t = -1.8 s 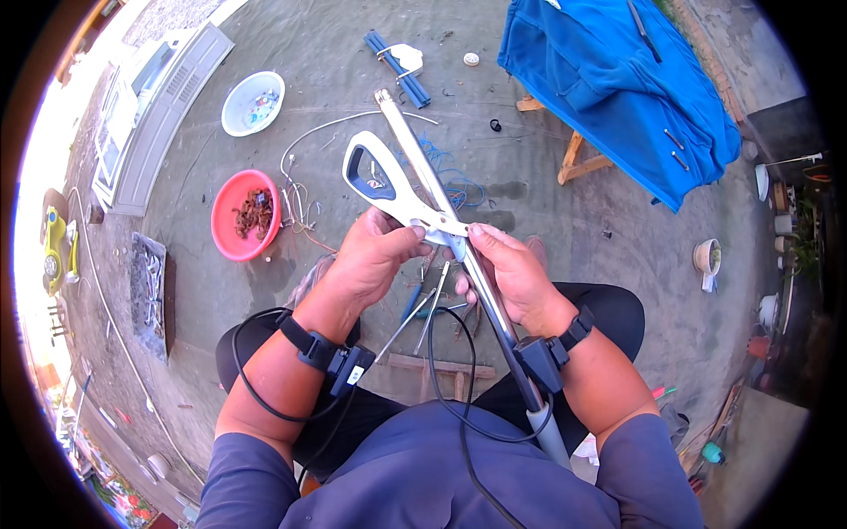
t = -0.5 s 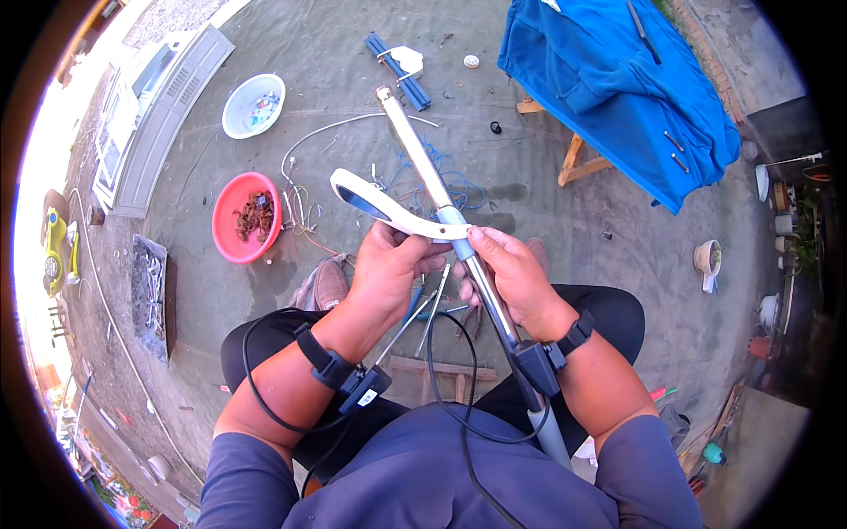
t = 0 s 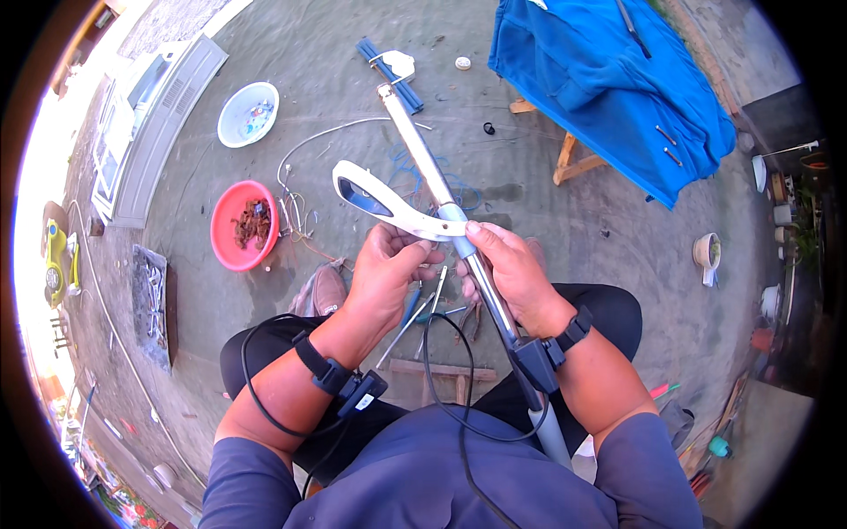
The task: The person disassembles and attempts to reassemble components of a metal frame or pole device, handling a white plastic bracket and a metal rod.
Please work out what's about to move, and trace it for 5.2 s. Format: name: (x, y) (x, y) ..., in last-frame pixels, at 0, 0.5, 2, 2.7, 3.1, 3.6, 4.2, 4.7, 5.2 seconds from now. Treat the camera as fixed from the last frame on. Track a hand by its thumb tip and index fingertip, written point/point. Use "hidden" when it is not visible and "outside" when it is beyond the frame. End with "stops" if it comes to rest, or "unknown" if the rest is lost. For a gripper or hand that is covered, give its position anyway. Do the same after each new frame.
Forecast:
metal pole with white plastic loop handle: (462, 241) (502, 232) (487, 253) (466, 309) (464, 304) (463, 303) (467, 313) (471, 318) (474, 321)
long thin metal bolt: (666, 135) (666, 135) (461, 267) (420, 306) (417, 306) (420, 302) (422, 299) (424, 295) (430, 292)
left hand: (426, 239)/(419, 228) (494, 238)/(488, 228) (439, 272)/(447, 269) (417, 310)/(423, 310) (417, 309)/(423, 309) (416, 308)/(421, 308) (423, 307)/(423, 302) (423, 305)/(417, 302) (421, 298)/(419, 302)
right hand: (477, 222)/(462, 244) (506, 228)/(487, 243) (487, 249)/(481, 261) (461, 303)/(467, 318) (460, 300)/(465, 314) (457, 301)/(465, 312) (435, 295)/(443, 302) (438, 283)/(441, 294) (440, 285)/(439, 291)

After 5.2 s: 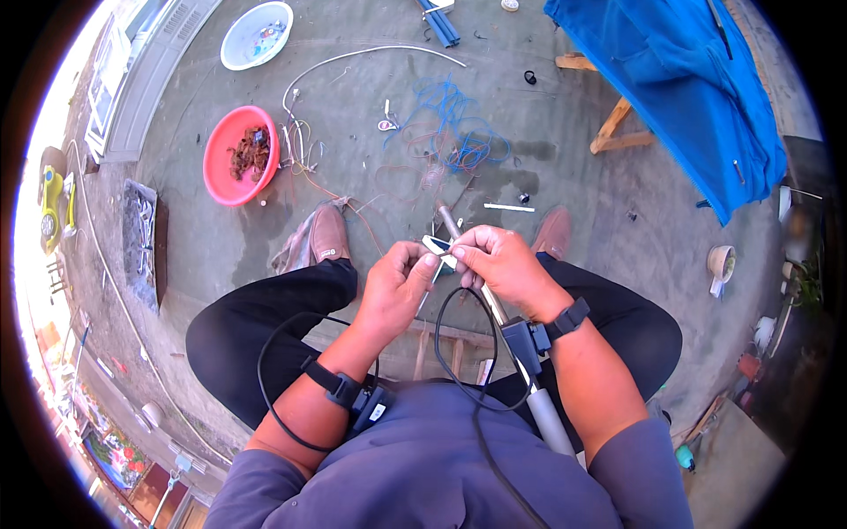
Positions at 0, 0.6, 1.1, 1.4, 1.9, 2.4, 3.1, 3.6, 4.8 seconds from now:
metal pole with white plastic loop handle: (488, 295) (487, 292) (486, 290) (485, 291) (486, 290) (488, 291) (493, 242) (536, 250) (537, 264)
long thin metal bolt: (443, 255) (441, 251) (439, 248) (435, 246) (393, 222) (393, 222) (398, 221) (428, 231) (474, 247)
left hand: (432, 260)/(428, 263) (426, 249)/(428, 256) (425, 246)/(426, 254) (411, 238)/(419, 259) (378, 228)/(387, 239) (378, 229)/(387, 240) (386, 232)/(391, 234) (417, 242)/(418, 229) (452, 257)/(456, 247)
right hand: (456, 249)/(453, 254) (456, 247)/(453, 248) (454, 245)/(452, 247) (456, 242)/(452, 242) (487, 240)/(492, 254) (465, 269)/(487, 282) (495, 217)/(478, 238) (558, 216)/(512, 245) (562, 230)/(514, 258)

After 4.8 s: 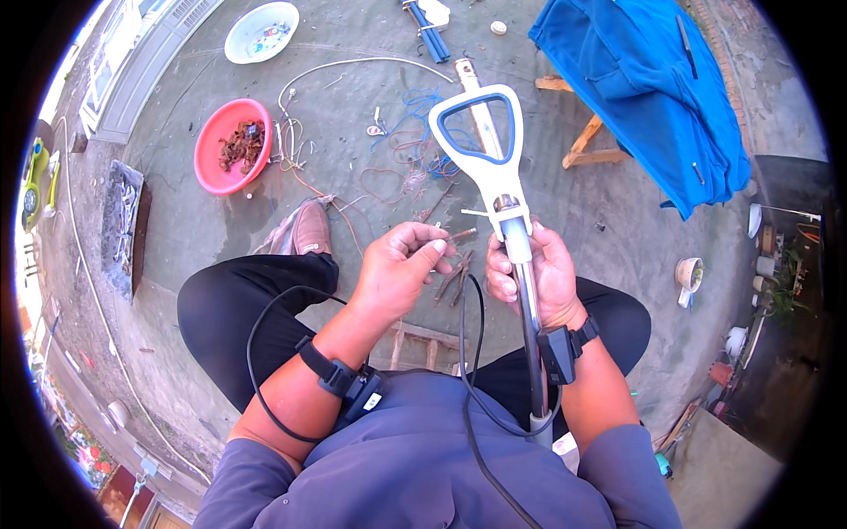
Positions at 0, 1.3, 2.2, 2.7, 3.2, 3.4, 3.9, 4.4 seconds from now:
metal pole with white plastic loop handle: (517, 245) (525, 240) (504, 241) (500, 243) (520, 242) stops
long thin metal bolt: (458, 235) (433, 230) (421, 234) (423, 225) (396, 209) (385, 209) (373, 209) (382, 214)
left hand: (438, 243)/(441, 235) (416, 234)/(415, 226) (407, 240)/(415, 232) (407, 235)/(417, 224) (393, 221)/(394, 200) (389, 222)/(393, 201) (378, 219)/(386, 207) (380, 213)/(392, 208)
right hand: (538, 219)/(496, 243) (538, 217)/(498, 232) (511, 223)/(467, 220) (510, 223)/(467, 219) (534, 220)/(487, 213) unknown

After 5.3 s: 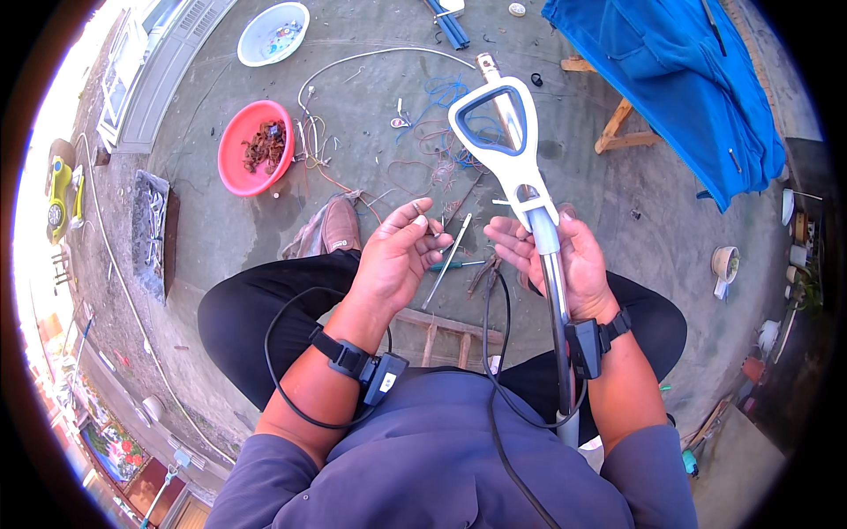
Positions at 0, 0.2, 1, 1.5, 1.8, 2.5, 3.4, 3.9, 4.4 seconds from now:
metal pole with white plastic loop handle: (545, 237) (545, 237) (550, 234) (550, 235) (549, 234) (546, 235) (543, 235) (536, 241) (496, 258)
long thin metal bolt: (423, 216) (428, 218) (431, 223) (419, 217) (417, 217) (415, 215) (414, 216) (405, 191) (371, 119)
left hand: (422, 220)/(428, 203) (429, 223)/(434, 204) (431, 225)/(435, 220) (421, 222)/(428, 214) (420, 222)/(426, 215) (423, 221)/(423, 223) (423, 221)/(421, 224) (405, 200)/(408, 197) (364, 127)/(365, 127)
right hand: (560, 213)/(517, 203) (559, 214)/(518, 204) (566, 212)/(528, 218) (567, 211)/(530, 218) (565, 210)/(526, 218) (560, 215)/(515, 207) (561, 211)/(512, 206) (554, 216)/(514, 239) (502, 258)/(500, 266)

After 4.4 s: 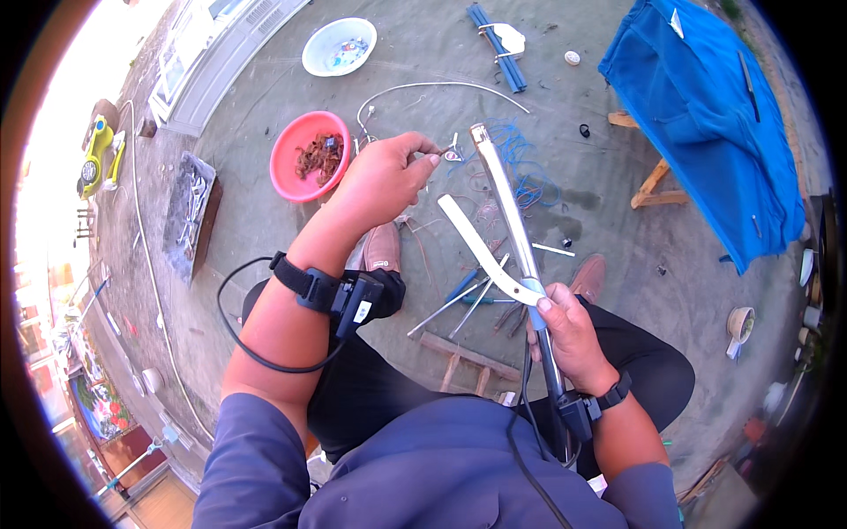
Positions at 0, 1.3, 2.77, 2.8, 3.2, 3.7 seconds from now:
metal pole with white plastic loop handle: (535, 299) (509, 308) (534, 298) (541, 295) (565, 290) (589, 288)
long thin metal bolt: (441, 153) (437, 156) (435, 150) (433, 150) (451, 209) (538, 277)
left hand: (434, 161)/(433, 160) (429, 153)/(432, 153) (415, 154)/(420, 168) (412, 153)/(417, 167) (440, 206)/(442, 211) (514, 282)/(511, 279)
right hand: (541, 299)/(536, 307) (515, 312)/(513, 316) (540, 297)/(528, 305) (548, 292)/(534, 302) (581, 276)/(553, 291) (614, 264)/(565, 278)

